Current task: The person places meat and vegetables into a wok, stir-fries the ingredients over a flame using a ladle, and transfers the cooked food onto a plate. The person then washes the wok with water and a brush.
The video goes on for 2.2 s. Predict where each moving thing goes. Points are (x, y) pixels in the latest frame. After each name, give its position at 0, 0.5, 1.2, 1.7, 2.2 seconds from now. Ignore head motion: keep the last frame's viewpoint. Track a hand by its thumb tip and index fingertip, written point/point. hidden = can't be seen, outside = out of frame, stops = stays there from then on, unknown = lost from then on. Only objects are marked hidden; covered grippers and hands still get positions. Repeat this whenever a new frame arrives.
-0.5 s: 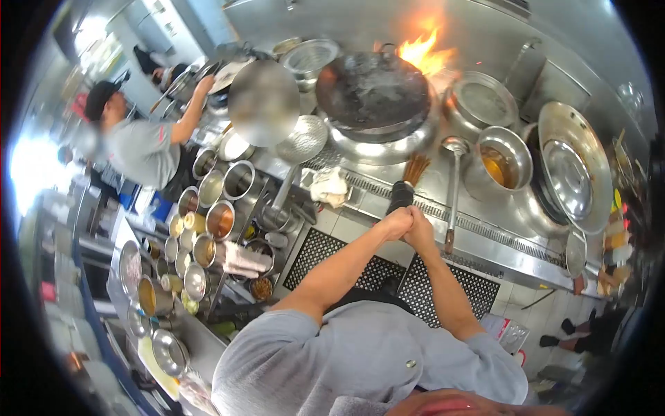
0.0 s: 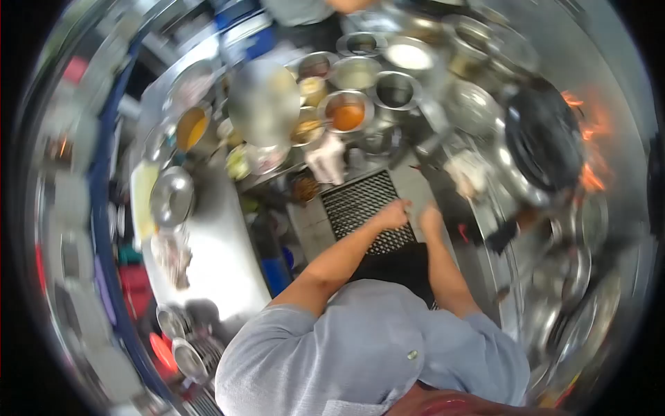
pink cloth towel: (326, 158) (326, 158) (326, 158) (347, 160) (341, 163)
left hand: (409, 212)/(408, 205) (331, 235)/(329, 237) (317, 239)/(315, 238) (326, 165)/(338, 162) (339, 167)/(335, 169)
right hand: (422, 216)/(426, 211) (447, 220)/(449, 220) (376, 188)/(378, 168) (323, 161)/(330, 166) (326, 145)/(317, 156)

